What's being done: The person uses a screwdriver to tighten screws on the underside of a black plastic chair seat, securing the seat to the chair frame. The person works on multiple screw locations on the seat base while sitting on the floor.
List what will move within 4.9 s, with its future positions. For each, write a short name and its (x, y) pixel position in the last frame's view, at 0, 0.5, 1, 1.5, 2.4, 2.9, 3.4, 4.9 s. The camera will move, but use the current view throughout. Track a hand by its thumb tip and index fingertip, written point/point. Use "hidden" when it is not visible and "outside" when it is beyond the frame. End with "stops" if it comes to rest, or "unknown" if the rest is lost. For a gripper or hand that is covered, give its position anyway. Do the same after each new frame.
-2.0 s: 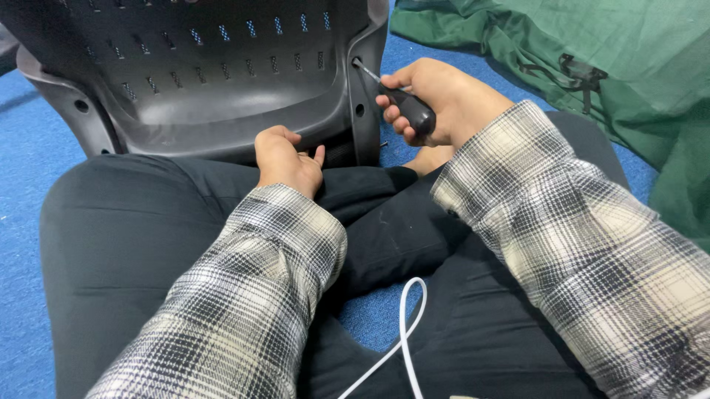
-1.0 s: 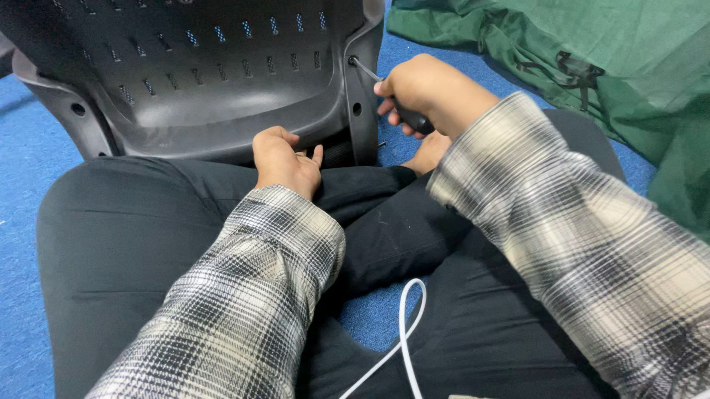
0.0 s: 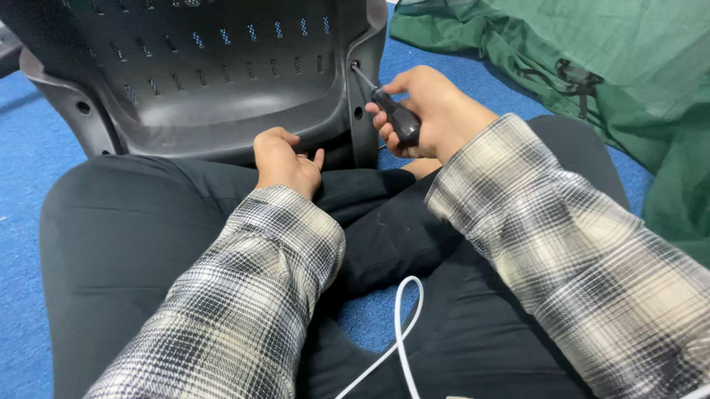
black-handled screwdriver: (389, 106) (390, 102) (394, 102) (369, 79) (373, 97) (376, 86) (391, 108) (381, 112)
right hand: (383, 92)/(376, 111) (388, 87)/(378, 105) (392, 84)/(382, 103) (390, 106)/(390, 124) (374, 101)/(376, 122) (379, 101)/(385, 123) (380, 89)/(374, 110) (367, 104)/(362, 119)

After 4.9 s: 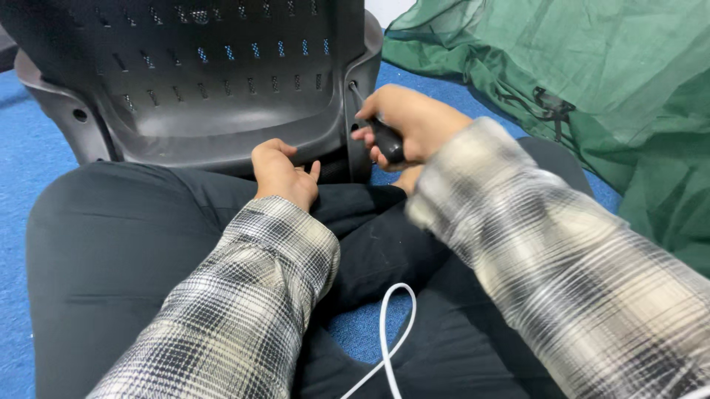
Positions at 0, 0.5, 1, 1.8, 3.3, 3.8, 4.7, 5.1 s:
black-handled screwdriver: (377, 129) (388, 132) (382, 117) (368, 98) (383, 121) (388, 117) (389, 130) (394, 108)
right hand: (365, 121)/(359, 134) (367, 110)/(367, 125) (370, 104)/(366, 120) (376, 114)/(385, 131) (378, 105)/(362, 122) (384, 102)/(365, 116) (373, 110)/(376, 125) (377, 92)/(379, 102)

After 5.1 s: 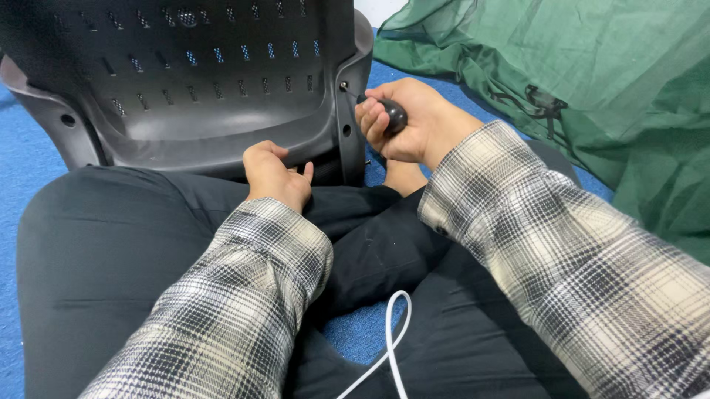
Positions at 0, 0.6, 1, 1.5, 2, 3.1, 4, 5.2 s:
black-handled screwdriver: (383, 109) (375, 110) (374, 118) (376, 116) (399, 114) (401, 117) (396, 118) (388, 107)
right hand: (366, 92)/(368, 102) (362, 95)/(364, 105) (364, 104)/(357, 121) (369, 101)/(358, 113) (374, 94)/(367, 89) (386, 103)/(385, 94) (379, 95)/(379, 99) (370, 90)/(367, 97)

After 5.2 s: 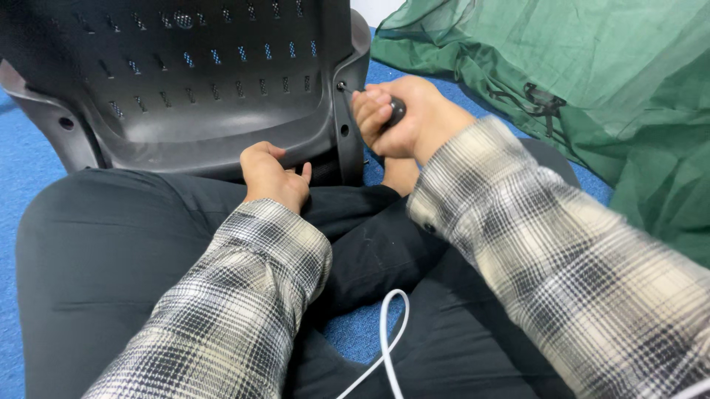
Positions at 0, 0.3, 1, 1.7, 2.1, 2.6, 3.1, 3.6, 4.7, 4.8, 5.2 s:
black-handled screwdriver: (386, 106) (346, 97) (374, 119) (373, 122) (376, 101) (378, 117) (375, 126) (376, 102) (377, 127) (379, 114) (381, 122)
right hand: (368, 90)/(365, 96) (356, 116)/(366, 134) (370, 108)/(360, 121) (361, 105)/(368, 123) (360, 90)/(346, 108) (362, 100)/(355, 110) (367, 112)/(363, 124) (365, 87)/(363, 103) (369, 111)/(370, 125) (362, 105)/(362, 119) (373, 109)/(374, 120)

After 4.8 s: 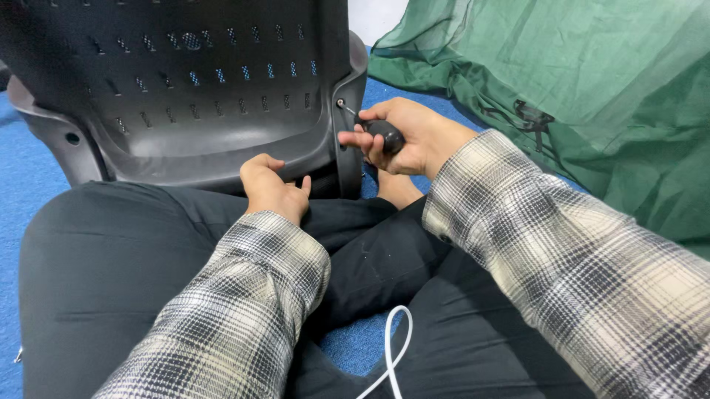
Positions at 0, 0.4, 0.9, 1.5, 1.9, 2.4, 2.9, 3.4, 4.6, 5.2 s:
black-handled screwdriver: (375, 129) (377, 136) (364, 127) (376, 144) (377, 130) (374, 151) (377, 156) (395, 142) (384, 131) (371, 165)
black slotted plastic chair backrest: (196, 89) (196, 90) (198, 92) (199, 90) (200, 89) (201, 92) (213, 92) (225, 106) stops
small metal screw: (341, 103) (341, 103) (340, 104) (342, 104) (340, 102) (341, 103) (339, 108) hidden (361, 213) (356, 207)
left hand: (280, 162)/(276, 177) (281, 160)/(275, 178) (280, 160)/(276, 175) (279, 160)/(277, 174) (281, 162)/(276, 171) (278, 160)/(272, 177) (265, 147)/(264, 171) (302, 151)/(278, 153) (330, 127)/(332, 119) (331, 159)/(323, 145)
right hand: (359, 120)/(359, 133) (369, 124)/(370, 134) (367, 134)/(372, 151) (367, 132)/(372, 148) (367, 124)/(371, 140) (357, 138)/(358, 155) (367, 146)/(360, 163) (380, 149)/(379, 162) (365, 144)/(375, 143) (352, 191)/(391, 130)

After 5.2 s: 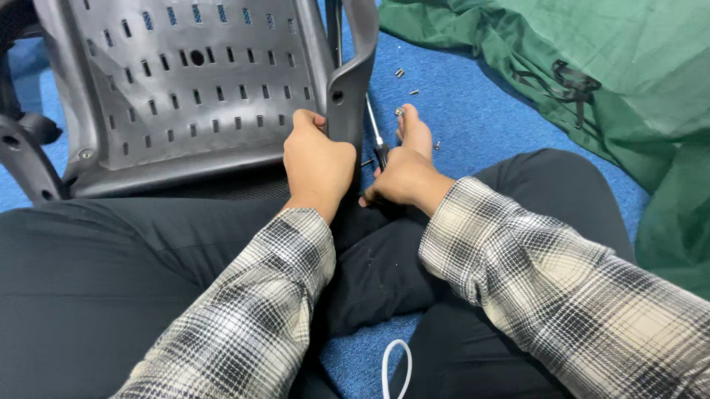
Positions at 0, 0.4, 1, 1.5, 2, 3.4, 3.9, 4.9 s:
black-handled screwdriver: (379, 146) (426, 111) (377, 103) (380, 99) (381, 104) (397, 94) (395, 92) (388, 111)
black slotted plastic chair backrest: (191, 93) (191, 93) (197, 95) (199, 103) (197, 98) (194, 79) (173, 55) (189, 55)
small metal screw: (363, 196) (389, 147) hidden hidden hidden hidden hidden hidden
left hand: (334, 144)/(323, 125) (328, 154)/(327, 120) (331, 162)/(322, 122) (343, 160)/(340, 131) (348, 151)/(339, 134) (244, 113)/(245, 114) (300, 120)/(290, 117) (287, 143)/(217, 89)
right hand: (358, 178)/(404, 103) (395, 132)/(402, 110) (348, 136)/(363, 120) (349, 128)/(362, 117) (349, 128)/(363, 125) (364, 109)/(381, 112) (340, 128)/(395, 115) (340, 149)/(388, 127)

